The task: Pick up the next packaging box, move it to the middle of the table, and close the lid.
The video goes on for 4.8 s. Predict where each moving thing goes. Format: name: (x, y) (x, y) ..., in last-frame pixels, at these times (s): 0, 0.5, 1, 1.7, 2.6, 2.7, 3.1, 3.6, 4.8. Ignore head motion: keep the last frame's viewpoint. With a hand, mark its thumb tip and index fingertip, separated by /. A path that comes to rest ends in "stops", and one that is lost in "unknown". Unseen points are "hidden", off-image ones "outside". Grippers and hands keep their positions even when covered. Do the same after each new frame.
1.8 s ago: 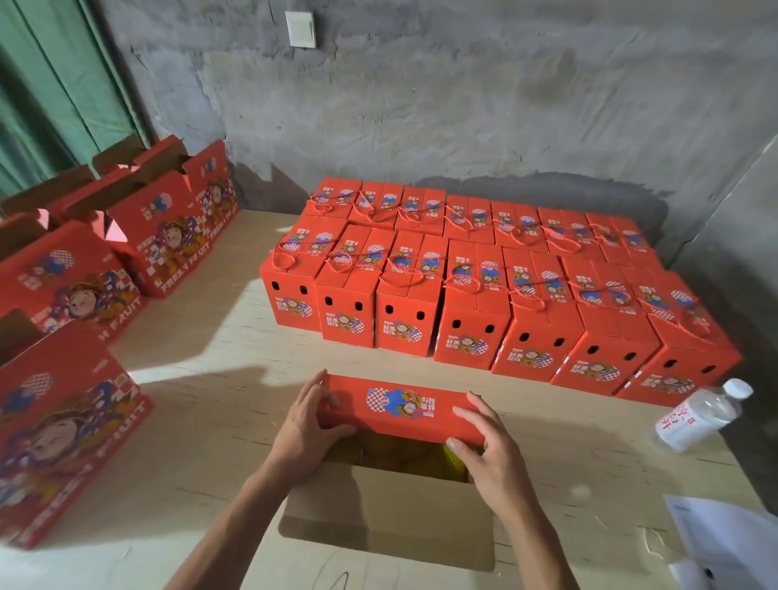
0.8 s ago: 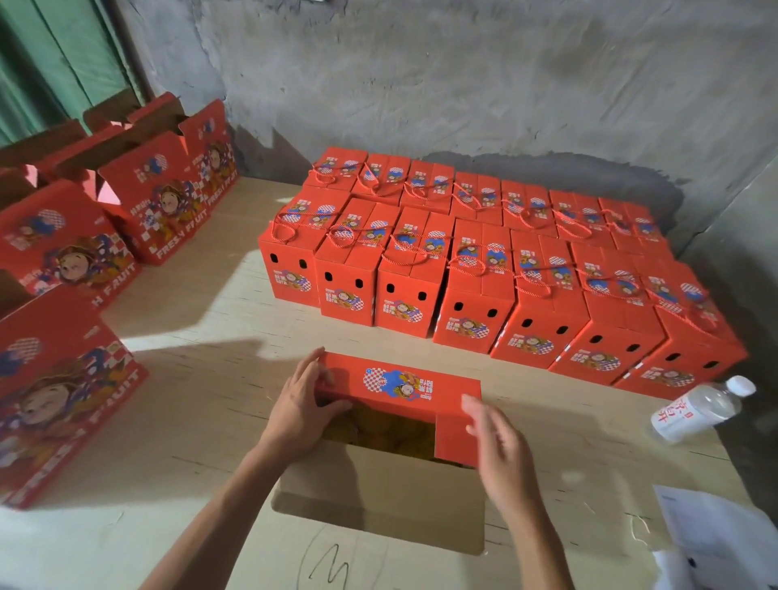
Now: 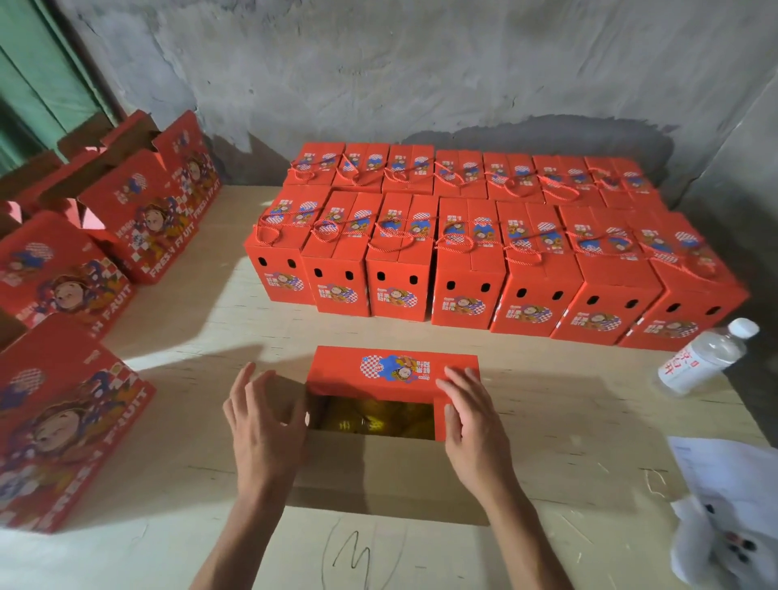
red fruit gift box: (383, 420) (388, 417) (390, 416) (392, 420) (393, 408) stops
left hand: (302, 403)/(273, 373) (325, 423)/(329, 394) (326, 426)/(329, 392) (312, 430)/(330, 421) (320, 405)/(312, 410) (330, 407)/(311, 393) (370, 397)/(365, 379) (362, 387)/(360, 389) (387, 365)/(382, 341)
right hand: (452, 407)/(442, 381) (452, 406)/(440, 382) (450, 406)/(439, 380) (502, 457)/(461, 413) (468, 413)/(481, 395) (463, 413)/(492, 382) (438, 405)/(453, 383) (443, 394)/(450, 394) (416, 362)/(428, 346)

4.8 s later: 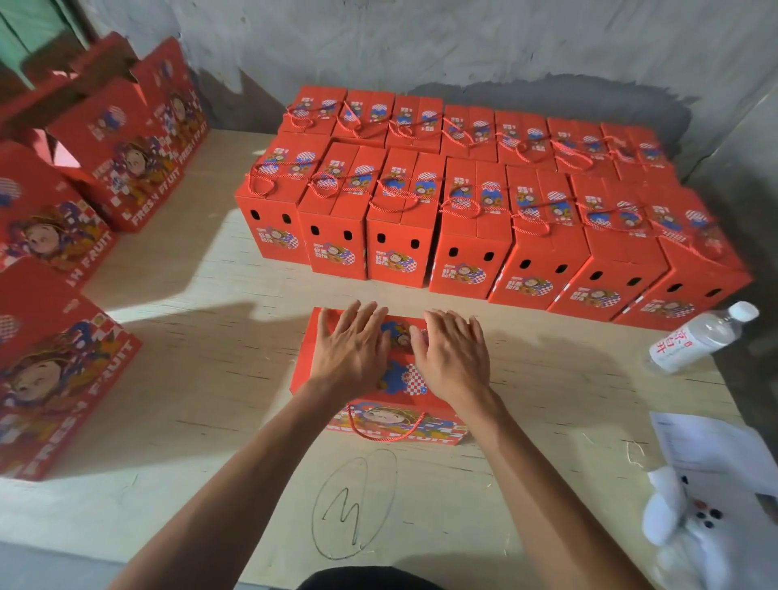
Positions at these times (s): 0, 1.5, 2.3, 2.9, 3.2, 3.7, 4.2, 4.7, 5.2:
red fruit gift box: (387, 375) (390, 377) (402, 397) (392, 394) (392, 393) (390, 392) (380, 396) (282, 384) (195, 277)
left hand: (386, 330)/(381, 306) (393, 306)/(380, 316) (374, 338)/(364, 329) (389, 317)/(374, 323) (379, 352)/(359, 379) (369, 367)/(339, 394) (345, 330)/(347, 367) (196, 355)/(205, 320) (122, 267)/(91, 238)
right hand: (417, 329)/(428, 314) (416, 307)/(433, 329) (433, 350)/(476, 375) (425, 373)/(428, 398) (434, 373)/(439, 376) (393, 401)/(397, 402) (323, 345)/(319, 375) (207, 269)/(227, 297) (61, 171)/(65, 180)

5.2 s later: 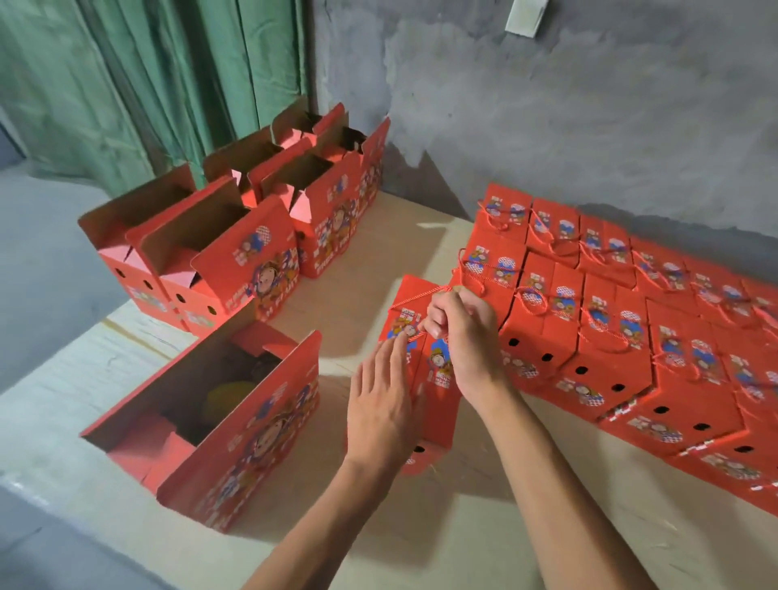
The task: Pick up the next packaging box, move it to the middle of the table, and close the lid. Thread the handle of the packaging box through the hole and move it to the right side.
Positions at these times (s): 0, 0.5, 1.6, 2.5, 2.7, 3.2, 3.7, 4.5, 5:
red fruit gift box: (419, 371) (408, 276) (450, 214) (453, 208) stops
red fruit gift box: (219, 420) (219, 420) (219, 420) (219, 420) (219, 420) (219, 420) (249, 419) (402, 435) (565, 508)
left hand: (423, 380)/(397, 341) (409, 274)/(392, 246) (457, 197)/(454, 188) (470, 222)/(474, 212) (454, 232)/(460, 222) (287, 310)/(277, 286) (202, 351)/(199, 360) (433, 365)/(427, 371) (675, 475)/(657, 466)
right hand: (435, 300)/(447, 315) (419, 203)/(428, 213) (467, 173)/(462, 169) (473, 201)/(468, 199) (459, 211)/(452, 213) (289, 298)/(299, 295) (273, 377)/(311, 352) (483, 433)/(488, 437) (740, 582)/(733, 581)

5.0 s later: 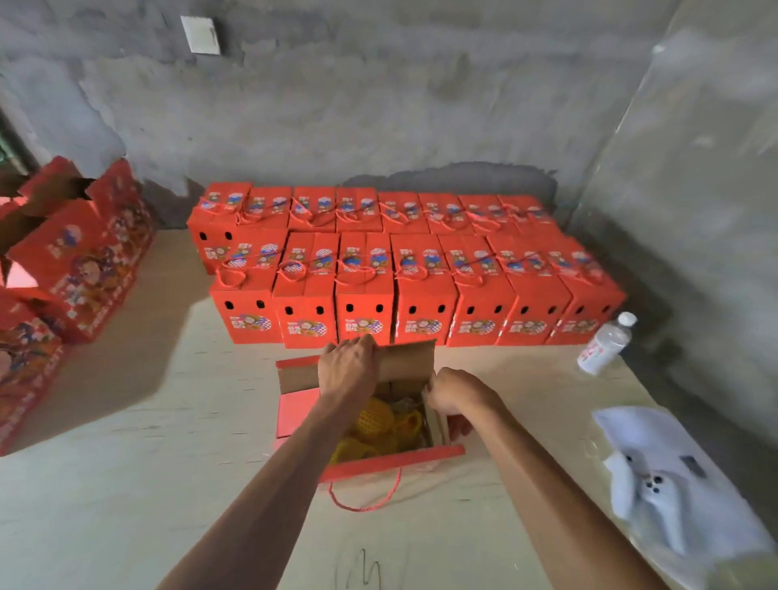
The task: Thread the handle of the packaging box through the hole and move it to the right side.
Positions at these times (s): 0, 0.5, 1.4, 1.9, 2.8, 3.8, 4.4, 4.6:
red fruit gift box: (367, 420) (415, 433) (421, 442) (416, 439) (422, 432) stops
left hand: (376, 347)/(371, 348) (438, 375)/(437, 361) (383, 429)/(365, 404) (374, 410)/(351, 380) (393, 396)/(371, 373) (407, 406)/(380, 367) stops
right hand: (436, 395)/(441, 398) (498, 401)/(502, 391) (509, 430)/(502, 414) (481, 400)/(496, 378) (463, 391)/(488, 364) (454, 406)/(484, 372) (468, 386)/(460, 373) (466, 392)/(461, 365)

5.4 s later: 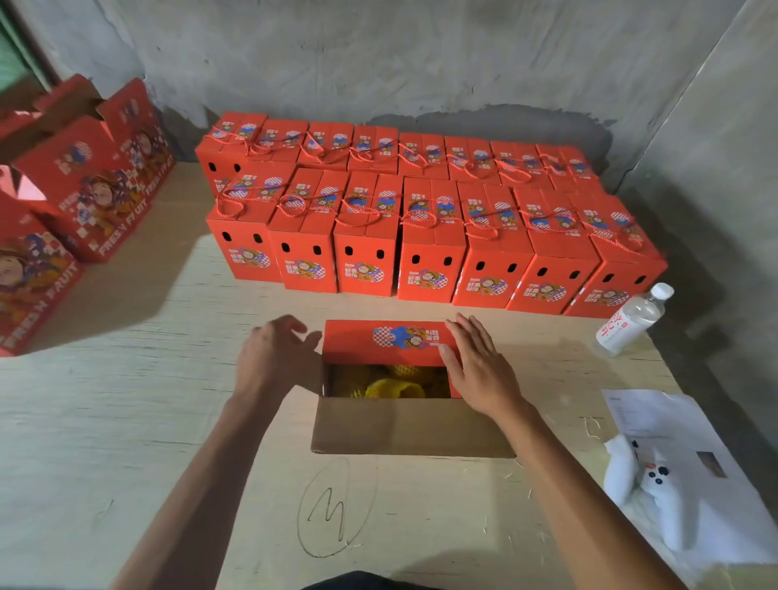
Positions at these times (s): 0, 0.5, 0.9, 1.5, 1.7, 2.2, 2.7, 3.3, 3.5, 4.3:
left hand: (320, 330)/(304, 335) (352, 357)/(361, 346) (351, 361)/(352, 331) (339, 380)/(346, 369) (319, 379)/(337, 374) (355, 417)/(340, 364) (375, 366)/(350, 334) (378, 357)/(361, 339) (399, 342)/(384, 327) (396, 355)/(384, 361)
right hand: (445, 344)/(450, 318) (446, 345)/(450, 319) (447, 350)/(454, 325) (481, 390)/(474, 375) (492, 401)/(478, 379) (477, 428)/(481, 381) (458, 359)/(468, 350) (452, 355)/(464, 345) (448, 342)/(455, 347) (447, 343)/(460, 365)

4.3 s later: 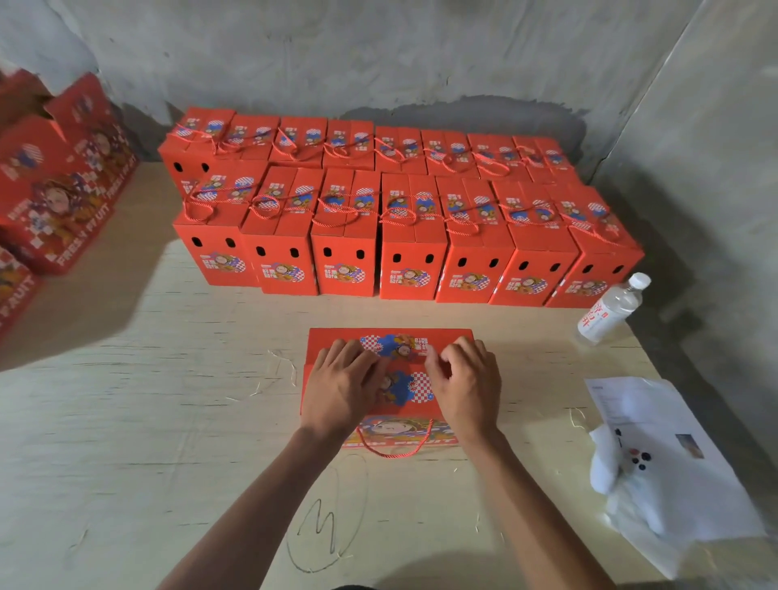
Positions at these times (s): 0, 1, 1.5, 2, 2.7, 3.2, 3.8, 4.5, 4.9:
red fruit gift box: (391, 387) (391, 383) (388, 382) (386, 385) (359, 407) (277, 417) (227, 425) outside outside
left hand: (380, 361)/(368, 368) (393, 343)/(366, 327) (384, 316)/(366, 333) (386, 317)/(364, 341) (318, 351)/(305, 359) (220, 398)/(221, 400) (139, 329)/(152, 310) outside/(8, 322) (26, 304)/outside
right hand: (432, 346)/(446, 368) (426, 336)/(428, 325) (426, 305)/(432, 331) (427, 302)/(430, 323) (417, 367)/(412, 377) (312, 329)/(320, 370) (162, 316)/(147, 368) outside outside

